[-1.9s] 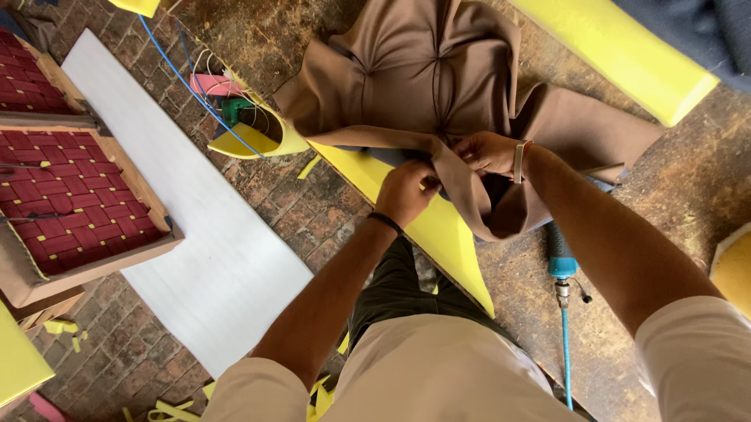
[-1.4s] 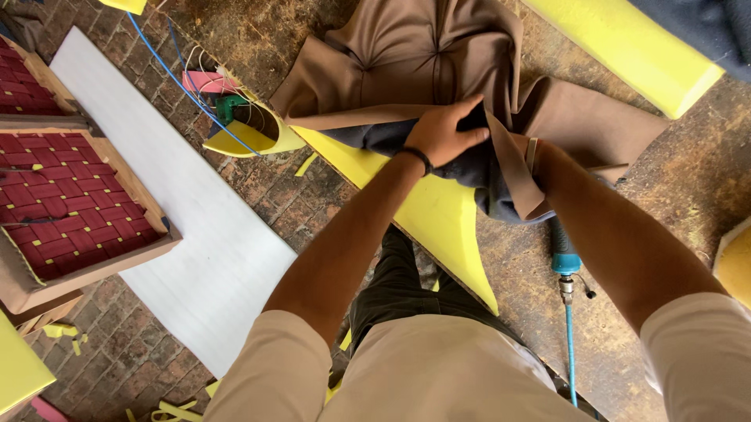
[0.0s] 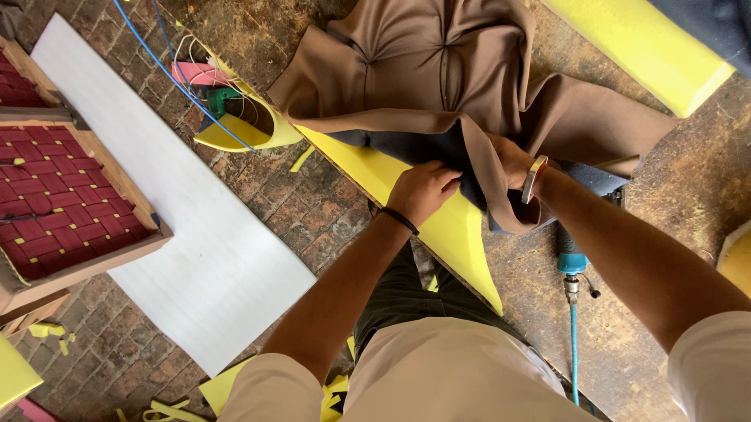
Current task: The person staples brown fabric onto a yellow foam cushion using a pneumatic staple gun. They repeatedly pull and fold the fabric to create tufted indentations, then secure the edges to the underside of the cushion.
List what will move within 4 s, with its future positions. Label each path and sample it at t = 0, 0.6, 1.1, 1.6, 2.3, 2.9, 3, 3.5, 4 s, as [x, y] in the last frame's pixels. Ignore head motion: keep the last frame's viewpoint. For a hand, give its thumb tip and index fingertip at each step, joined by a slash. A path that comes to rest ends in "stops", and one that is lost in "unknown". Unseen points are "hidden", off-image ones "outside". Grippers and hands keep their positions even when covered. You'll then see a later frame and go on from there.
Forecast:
brown upholstery fabric: [458, 94] [463, 95] [469, 96] [463, 117] [459, 126] [450, 140] stops
left hand: [457, 182]/[458, 175] [452, 189]/[447, 182] [448, 194]/[445, 189] [441, 214]/[440, 205] [425, 214]/[428, 211] [411, 225]/[425, 232] [409, 224]/[423, 230] [407, 229]/[423, 235] [413, 230]/[421, 231]
right hand: [468, 167]/[459, 141] [483, 180]/[492, 145] [547, 158]/[555, 155] [449, 215]/[437, 211] [436, 218]/[430, 213] [412, 231]/[411, 231] stops

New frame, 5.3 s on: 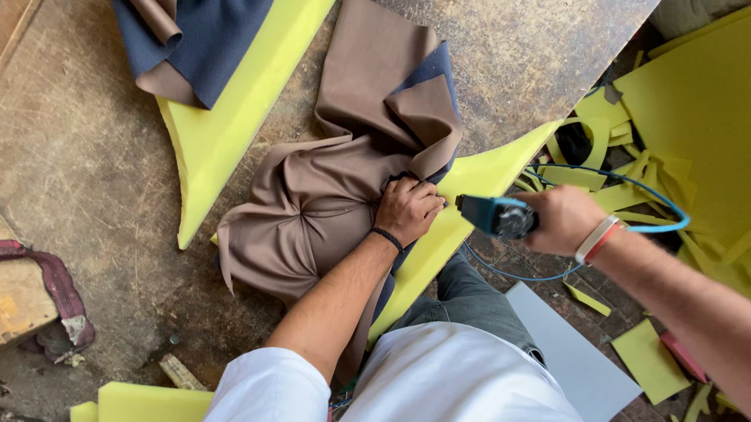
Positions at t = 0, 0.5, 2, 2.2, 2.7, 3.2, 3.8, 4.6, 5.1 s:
brown upholstery fabric: [346, 182] [339, 177] [345, 183] [342, 181] [344, 181] [344, 183] [345, 181] [341, 172] [328, 173]
blue pneumatic staple gun: [502, 217] [475, 211] [459, 208] [453, 207] [509, 206] [480, 215] [476, 208] [548, 133] [511, 20]
left hand: [440, 206]/[440, 205] [436, 203]/[438, 201] [435, 205]/[436, 201] [435, 202]/[432, 201] [437, 205]/[436, 203] [437, 205]/[436, 203] [439, 203]/[437, 202] [429, 200]/[428, 194] [388, 189]/[361, 181]
right hand: [522, 230]/[516, 201] [499, 233]/[502, 215] [493, 223]/[499, 211] [489, 223]/[497, 214] [521, 233]/[536, 233] [500, 231]/[505, 212] [492, 230]/[506, 217] [550, 158]/[560, 138] [508, 54]/[487, 15]

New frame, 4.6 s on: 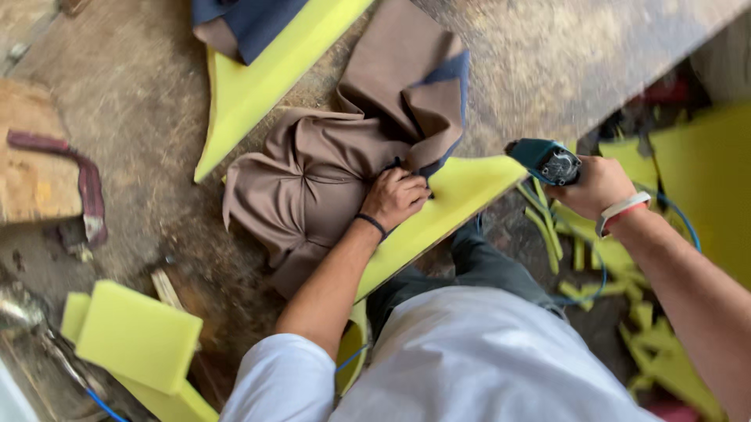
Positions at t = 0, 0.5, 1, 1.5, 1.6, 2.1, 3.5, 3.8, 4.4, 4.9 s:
brown upholstery fabric: [350, 155] [338, 153] [354, 166] [375, 159] [371, 152] [375, 154] [369, 162] [379, 161] [371, 171] [350, 184]
yellow foam cushion with plywood back: [434, 211] [434, 211] [434, 211] hidden hidden hidden hidden hidden [384, 215] [368, 229]
blue pneumatic staple gun: [546, 162] [535, 51] [546, 57] stops
left hand: [424, 200]/[425, 194] [389, 181]/[366, 167] [423, 228]/[425, 219] [423, 225]/[423, 217] [396, 203]/[391, 190] [382, 194]/[360, 164] [298, 170]/[264, 145] [317, 222]/[286, 199] [333, 259]/[284, 263] [299, 282]/[309, 287]
right hand: [546, 188]/[562, 172] [532, 83]/[518, 43] [440, 153]/[441, 124] [507, 140]/[532, 115] [488, 128]/[497, 103] [375, 120]/[382, 117] [376, 164]/[376, 145] [438, 203]/[437, 167] [502, 187]/[492, 161] [484, 157]/[466, 124]

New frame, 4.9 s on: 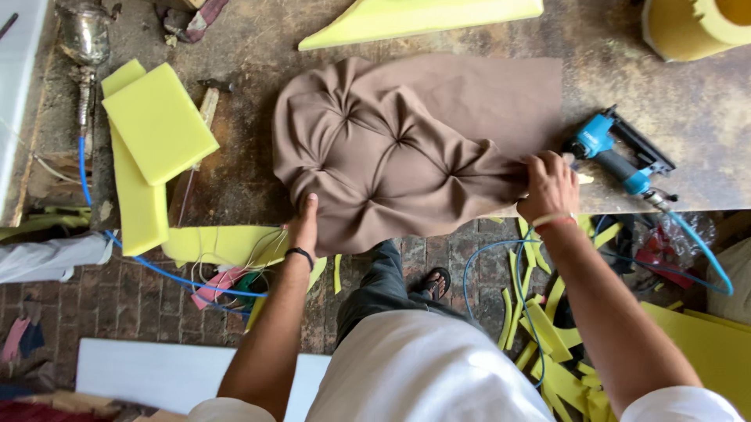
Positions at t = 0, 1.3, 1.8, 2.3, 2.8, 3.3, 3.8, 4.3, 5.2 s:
brown upholstery fabric: [411, 147] [421, 167] [419, 170] [419, 172] [421, 158] [418, 150] [414, 147] [416, 144] [414, 94]
yellow foam cushion with plywood back: [411, 176] [413, 184] [413, 184] [413, 184] [413, 184] [413, 184] [417, 182] [414, 177] [373, 133]
left hand: [315, 192]/[312, 211] [395, 226]/[407, 219] [400, 231]/[402, 227] [396, 237]/[401, 237] [385, 261]/[410, 240] [373, 245]/[405, 231] [355, 258]/[363, 252] [355, 242]/[375, 217] [343, 59]/[362, 88]
right hand: [526, 196]/[530, 161] [415, 249]/[416, 245] [418, 257]/[416, 262] [414, 260]/[417, 256] [410, 247]/[416, 240] [409, 239]/[411, 232] [399, 230]/[401, 223] [397, 227]/[396, 220] [414, 103]/[409, 117]

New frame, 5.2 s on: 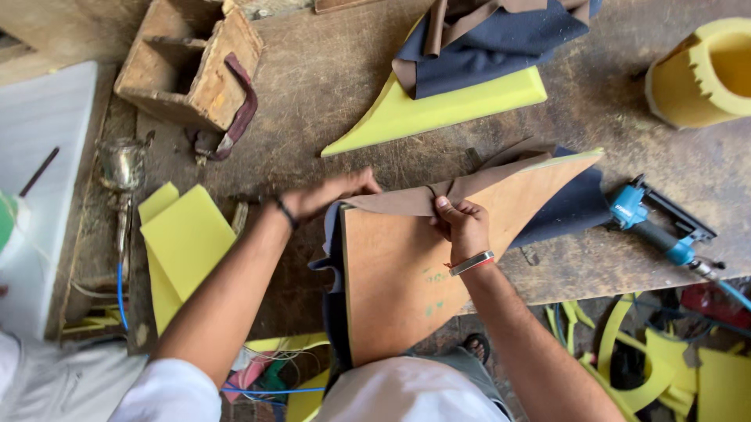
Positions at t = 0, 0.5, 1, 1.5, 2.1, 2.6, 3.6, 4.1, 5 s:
brown upholstery fabric: [440, 193] [437, 200] [425, 216] [418, 199] [428, 190] [408, 201] [424, 223] [423, 227] [437, 252]
yellow foam cushion with plywood back: [417, 258] [410, 250] [436, 265] [432, 258] [429, 272] [430, 253] [427, 250] [415, 286] [415, 286]
blue pneumatic staple gun: [657, 223] [657, 223] [659, 222] [569, 234] [479, 247] [554, 216] [650, 271] stops
left hand: [372, 178]/[388, 192] [423, 205]/[422, 220] [421, 223]/[405, 218] [409, 229]/[387, 221] [405, 245]/[385, 216] [399, 248]/[382, 209] [385, 331]/[381, 300] [444, 284]/[455, 268] [453, 305]/[467, 298]
right hand: [439, 198]/[436, 212] [419, 216]/[421, 230] [597, 222]/[642, 198] [550, 258]/[559, 245] [468, 273]/[476, 270] [537, 236]/[543, 228] [520, 248]/[551, 227] [489, 302]/[491, 306] [464, 321]/[468, 311]

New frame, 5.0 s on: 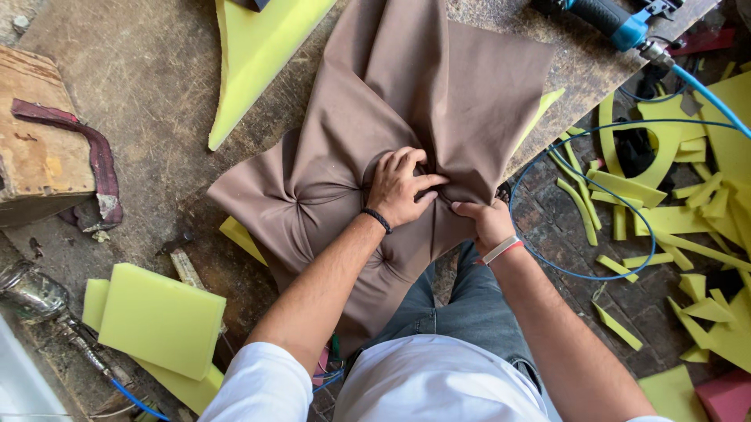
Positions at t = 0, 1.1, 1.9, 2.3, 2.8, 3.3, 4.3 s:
brown upholstery fabric: [387, 152] [393, 157] [378, 104] [407, 26] [399, 17] [399, 13] [388, 29]
yellow foam cushion with plywood back: [387, 199] [387, 199] [373, 172] [358, 130] [348, 130] [352, 130] [362, 136]
left hand: [434, 195]/[444, 180] [444, 247]/[469, 208] [438, 191]/[466, 110] [418, 91]/[459, 64] [421, 88]/[457, 78] [403, 77]/[448, 51] [418, 88]/[409, 88]
right hand: [455, 203]/[454, 190] [472, 218]/[474, 209] [477, 137]/[487, 136] [440, 86]/[445, 75] [453, 76]/[440, 68] [444, 78]/[439, 69] [506, 73]/[511, 56]

